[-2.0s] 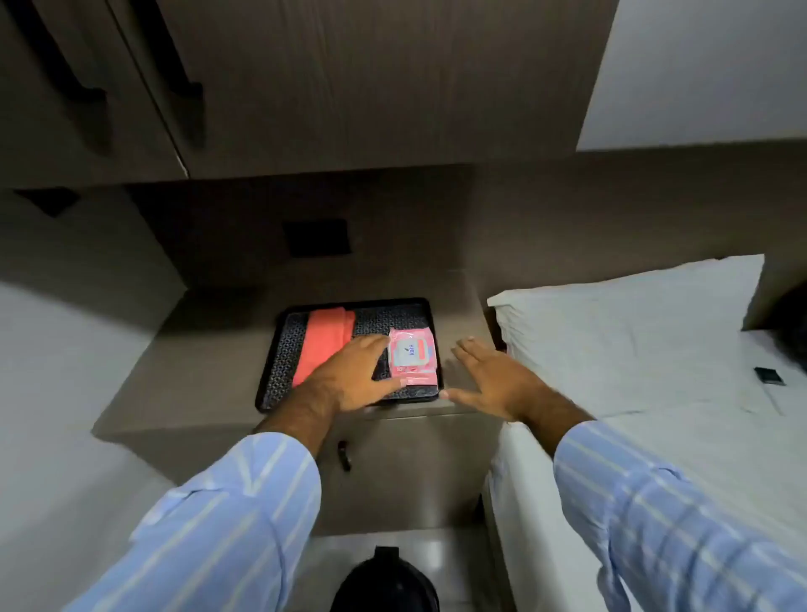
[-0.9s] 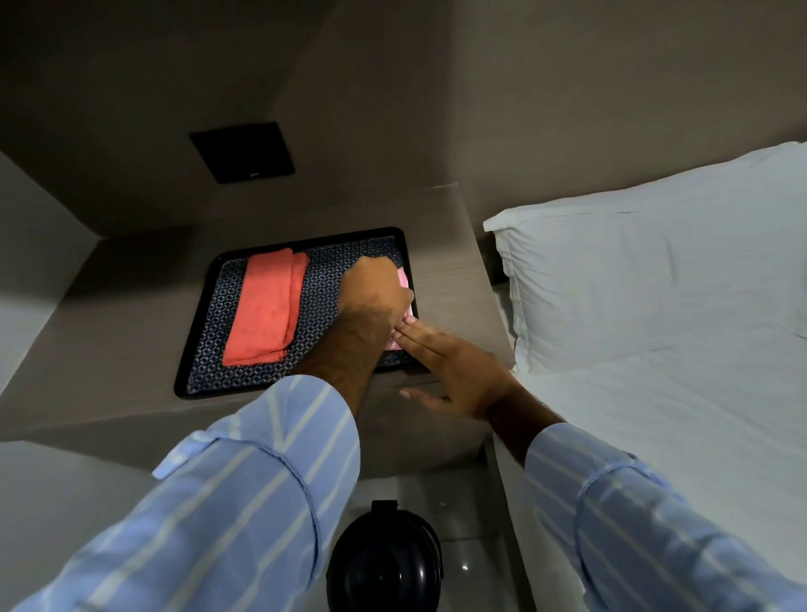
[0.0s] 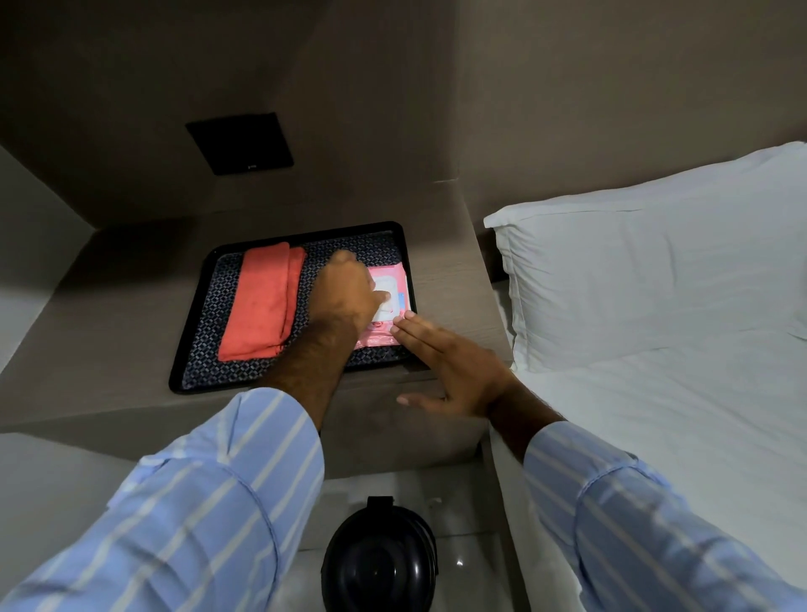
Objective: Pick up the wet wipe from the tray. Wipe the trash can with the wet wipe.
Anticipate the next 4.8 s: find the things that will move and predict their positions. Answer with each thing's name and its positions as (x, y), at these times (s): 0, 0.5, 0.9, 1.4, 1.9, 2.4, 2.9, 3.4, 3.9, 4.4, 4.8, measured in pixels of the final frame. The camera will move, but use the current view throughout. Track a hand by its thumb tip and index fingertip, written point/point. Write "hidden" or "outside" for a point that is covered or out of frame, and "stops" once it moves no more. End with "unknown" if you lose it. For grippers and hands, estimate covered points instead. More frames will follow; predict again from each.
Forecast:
white wet wipe: (386, 294) (392, 287) (397, 298) (401, 381) (429, 489) (467, 568) (464, 598) (442, 559) (392, 563) (390, 562) (402, 564)
black pedal trash can: (380, 558) (380, 558) (380, 558) (380, 558) (380, 558) (380, 558) (380, 577) (363, 587) (357, 589) (353, 589) (351, 587)
left hand: (385, 291)/(365, 285) (387, 278)/(378, 278) (391, 292)/(382, 292) (385, 369)/(397, 370) (408, 485)/(415, 482) (418, 544)/(419, 534) (425, 524)/(416, 525) (384, 529)/(377, 537) (366, 519)/(364, 530) (355, 519)/(358, 529) (349, 522)/(355, 527)
right hand: (400, 394)/(397, 325) (398, 392)/(397, 324) (408, 368)/(404, 317) (413, 380)/(411, 366) (446, 483)/(435, 482) (468, 571)/(466, 566) (466, 605)/(462, 600) (446, 566)/(439, 570) (392, 588)/(389, 561) (388, 590)/(392, 557) (399, 585)/(403, 561)

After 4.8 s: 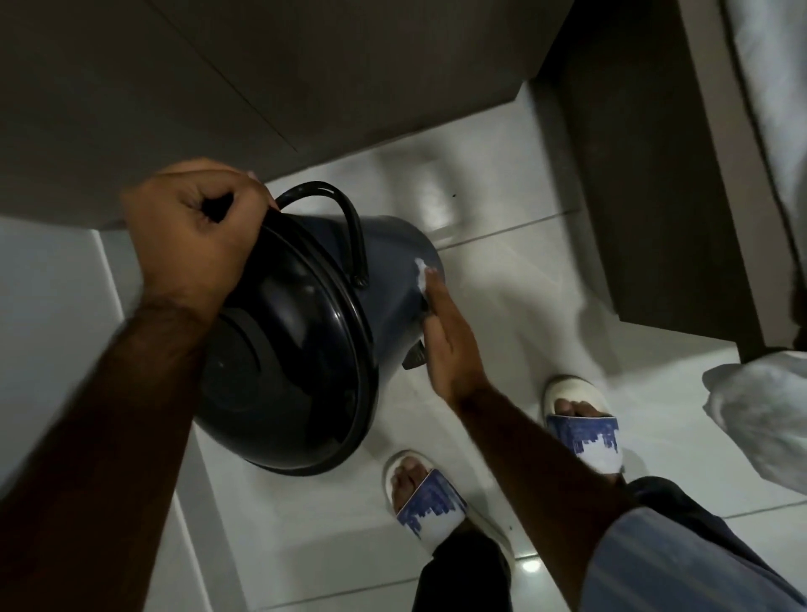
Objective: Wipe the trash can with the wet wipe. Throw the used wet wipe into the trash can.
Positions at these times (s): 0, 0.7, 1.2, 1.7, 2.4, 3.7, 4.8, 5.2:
white wet wipe: (422, 276) (430, 264) (436, 255) (446, 245) (413, 289) (618, 213) (573, 425) (528, 466)
black pedal trash can: (309, 334) (300, 335) (306, 346) (311, 345) (306, 340) (424, 271) stops
left hand: (250, 182)/(276, 198) (313, 180)/(322, 210) (310, 209)/(318, 234) (308, 189)/(318, 214) (270, 189)/(286, 212) (561, 150)/(539, 135) (551, 466)/(545, 392) (496, 515)/(497, 455)
right hand: (424, 311)/(423, 272) (414, 262)/(391, 243) (443, 269)/(429, 242) (450, 258)/(441, 238) (420, 329)/(413, 281) (618, 222)/(631, 201) (611, 400)/(586, 393) (681, 416)/(636, 392)

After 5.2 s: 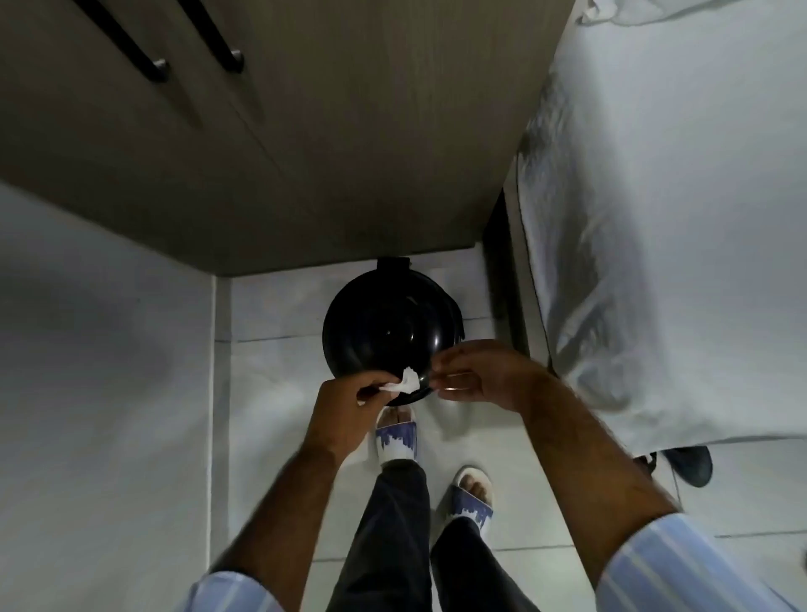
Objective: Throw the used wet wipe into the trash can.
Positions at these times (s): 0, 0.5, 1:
white wet wipe: (402, 382) (412, 382) (380, 446)
left hand: (390, 394)/(394, 378) (404, 394)/(405, 379) (371, 453)/(374, 446)
right hand: (438, 369)/(432, 364) (422, 384)/(415, 379) (454, 445)/(448, 450)

